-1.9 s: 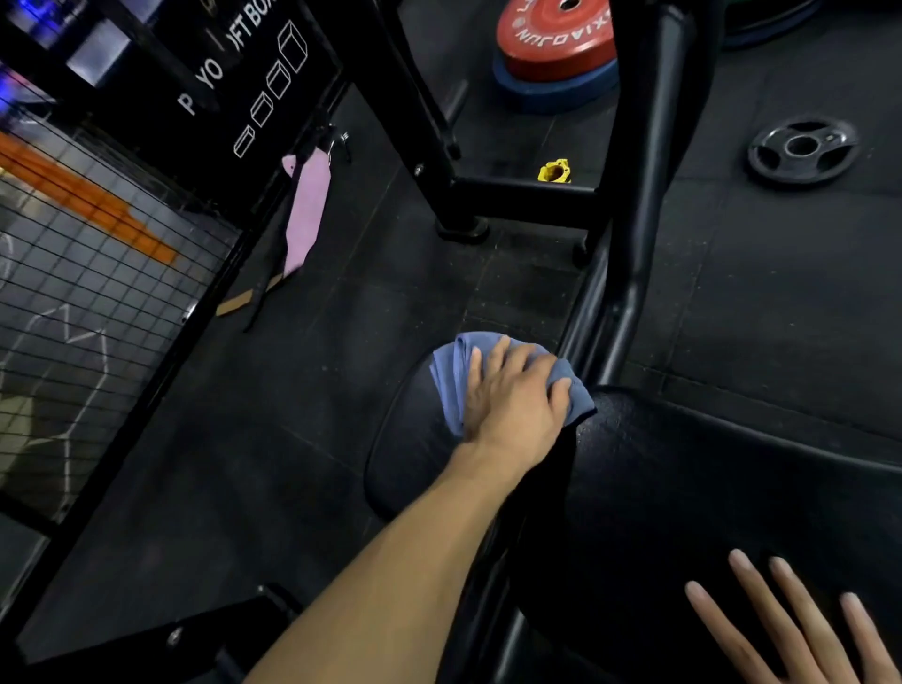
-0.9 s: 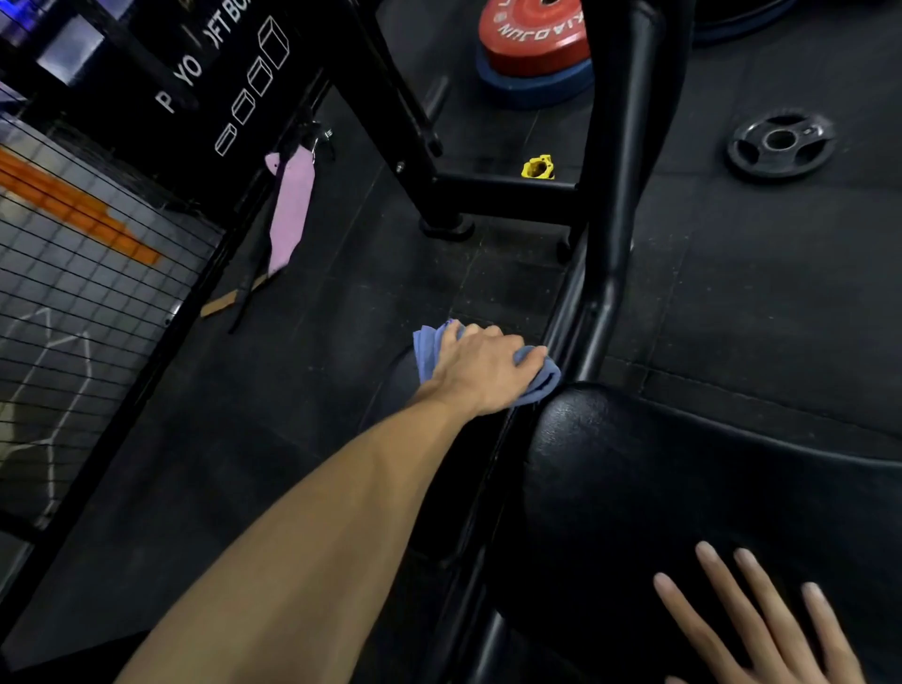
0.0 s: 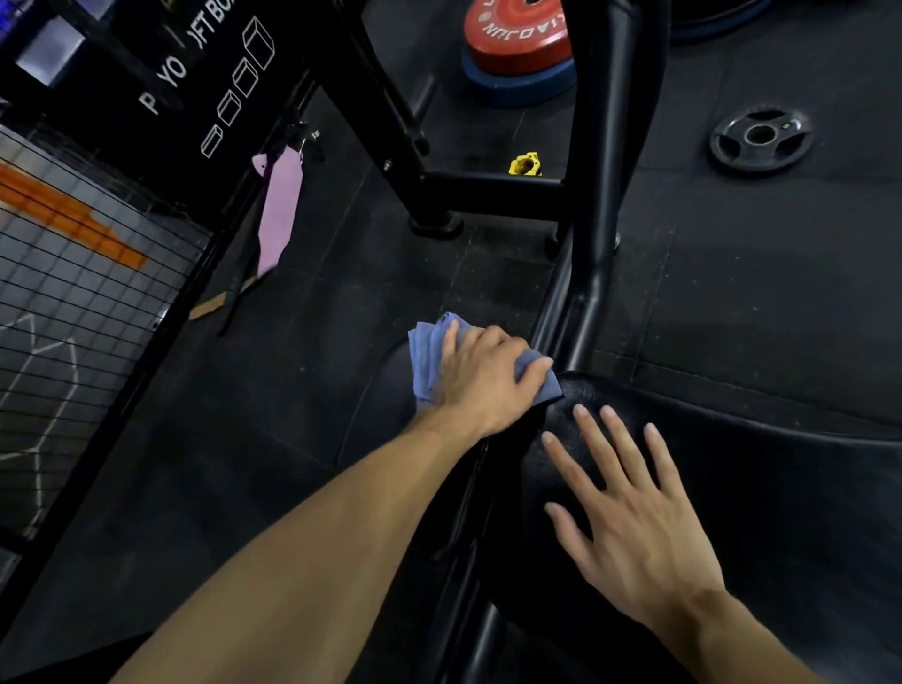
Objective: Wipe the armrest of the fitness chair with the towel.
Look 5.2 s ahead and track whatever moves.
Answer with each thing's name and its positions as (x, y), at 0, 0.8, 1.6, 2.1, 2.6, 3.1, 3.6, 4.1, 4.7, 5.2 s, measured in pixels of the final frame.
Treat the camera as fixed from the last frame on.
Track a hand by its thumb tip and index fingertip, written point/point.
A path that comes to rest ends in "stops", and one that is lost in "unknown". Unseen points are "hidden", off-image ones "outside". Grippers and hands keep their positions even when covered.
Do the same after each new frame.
blue towel: (472, 364) (435, 366) (369, 428) (387, 506) (442, 535) (424, 459) (423, 357) (451, 518) (595, 410) (554, 581)
left hand: (543, 356)/(525, 365) (440, 315)/(435, 341) (337, 388)/(357, 420) (347, 510)/(392, 518) (421, 540)/(458, 547) (435, 489)/(386, 442) (475, 355)/(444, 325) (474, 557)/(479, 505) (651, 452)/(630, 386) (595, 640)/(576, 563)
right hand: (560, 506)/(563, 437) (561, 508)/(563, 437) (561, 510)/(565, 437) (561, 509)/(563, 436) (562, 509)/(562, 436) (561, 507)/(563, 435) (562, 506)/(563, 437) (562, 504)/(563, 434) (723, 626)/(748, 535) (721, 626)/(746, 536)

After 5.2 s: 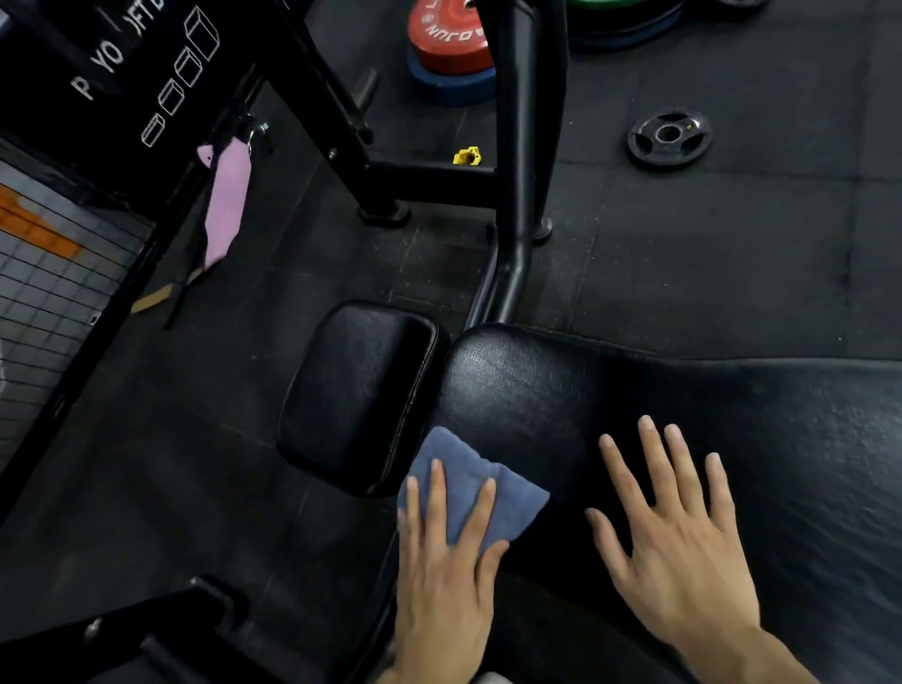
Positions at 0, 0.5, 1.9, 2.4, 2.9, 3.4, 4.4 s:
blue towel: (468, 494) (527, 375) (628, 379) (638, 494) (706, 561) (751, 400) (849, 672)
left hand: (500, 536)/(487, 479) (576, 391)/(554, 345) (695, 401)/(670, 343) (699, 546)/(683, 471) (786, 609)/(748, 526) (833, 436)/(803, 366) outside/(899, 636)
right hand: (601, 515)/(622, 444) (601, 514)/(620, 444) (785, 524)/(824, 457) (796, 537)/(832, 465) (827, 547)/(839, 467) outside outside

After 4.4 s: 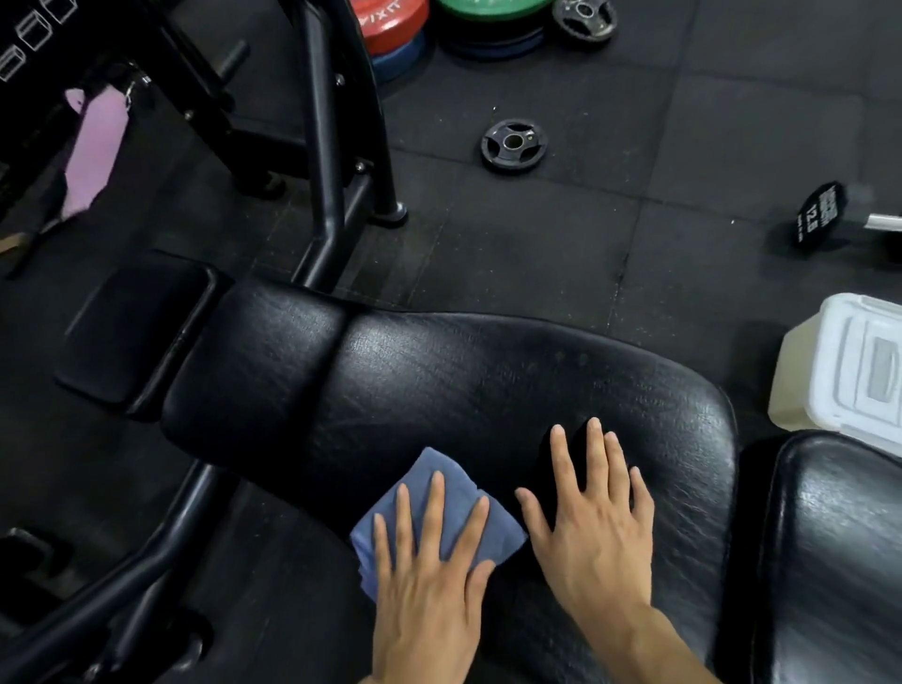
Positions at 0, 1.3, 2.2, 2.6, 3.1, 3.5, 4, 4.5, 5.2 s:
blue towel: (434, 523) (506, 426) (559, 420) (589, 371) (521, 578) (595, 634) (666, 457) (687, 469) (803, 673)
left hand: (480, 567)/(474, 500) (549, 464)/(545, 410) (606, 458)/(595, 401) (640, 398)/(629, 348) (553, 641)/(568, 573) outside/(641, 614) (725, 497)/(713, 439) (740, 520)/(746, 467) outside/(855, 664)
right hand: (529, 491)/(567, 434) (576, 497)/(585, 444) (673, 550)/(699, 488) (667, 547)/(695, 484) (671, 553)/(697, 487) (691, 544)/(694, 485) (797, 571)/(784, 503) (821, 573)/(841, 516) (822, 576)/(839, 513)

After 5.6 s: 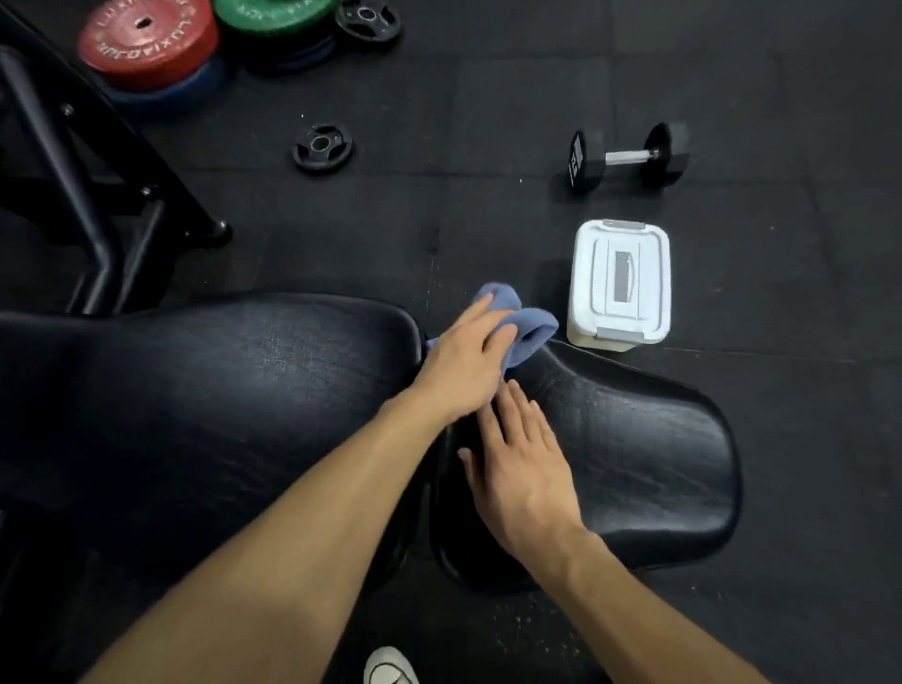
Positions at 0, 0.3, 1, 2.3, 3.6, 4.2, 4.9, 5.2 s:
blue towel: (505, 329) (515, 340) (489, 450) (542, 380) (625, 375) (701, 471) (712, 480) (720, 431)
left hand: (504, 330)/(520, 322) (519, 344)/(529, 329) (517, 491)/(513, 437) (600, 402)/(583, 358) (670, 356)/(642, 378) (799, 570)/(747, 538) (733, 558)/(735, 514) (718, 465)/(731, 429)
right hand: (473, 444)/(489, 395) (558, 453)/(556, 412) (598, 439)/(611, 383) (622, 445)/(640, 387) (723, 468)/(732, 411) (724, 408)/(707, 392) (744, 421)/(740, 435) (762, 422)/(739, 424)

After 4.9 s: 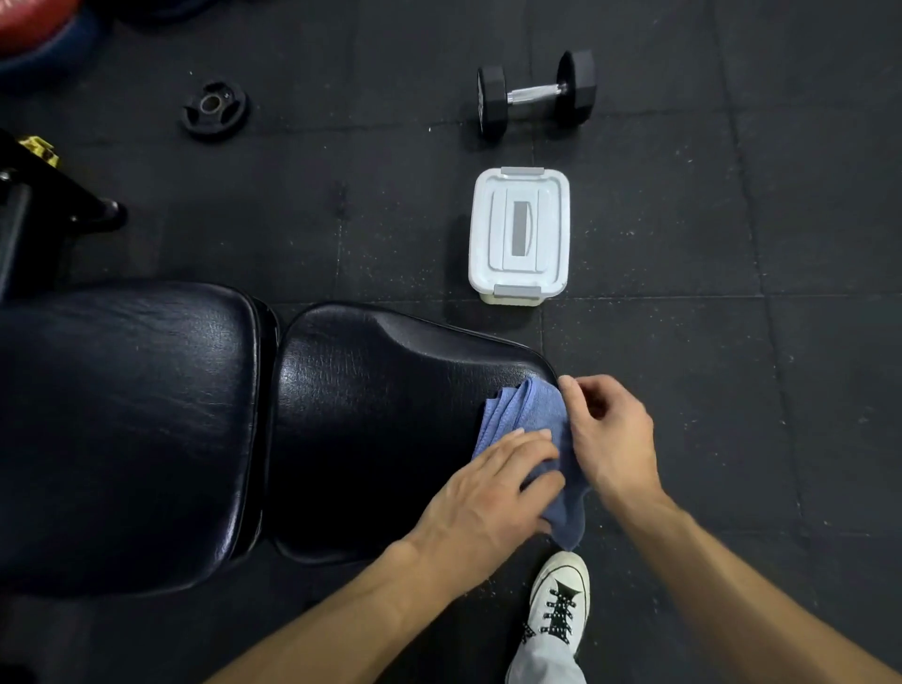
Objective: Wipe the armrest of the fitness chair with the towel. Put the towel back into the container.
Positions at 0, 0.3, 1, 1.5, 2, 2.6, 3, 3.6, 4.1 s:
blue towel: (533, 440) (544, 390) (540, 388) (493, 504) (403, 563) (658, 252) (582, 159) (591, 163) (531, 231)
left hand: (545, 513)/(549, 471) (540, 424)/(553, 387) (546, 438)/(577, 400) (454, 555)/(483, 552) (373, 584)/(394, 570) (663, 284)/(593, 266) (564, 173)/(532, 171) (552, 182)/(548, 189) (513, 245)/(510, 258)
right hand: (562, 378)/(563, 392) (578, 378)/(561, 381) (586, 413)/(567, 385) (445, 547)/(458, 521) (400, 605)/(430, 561) (717, 292)/(714, 158) (599, 107)/(602, 129) (569, 127)/(583, 114) (518, 205)/(517, 208)

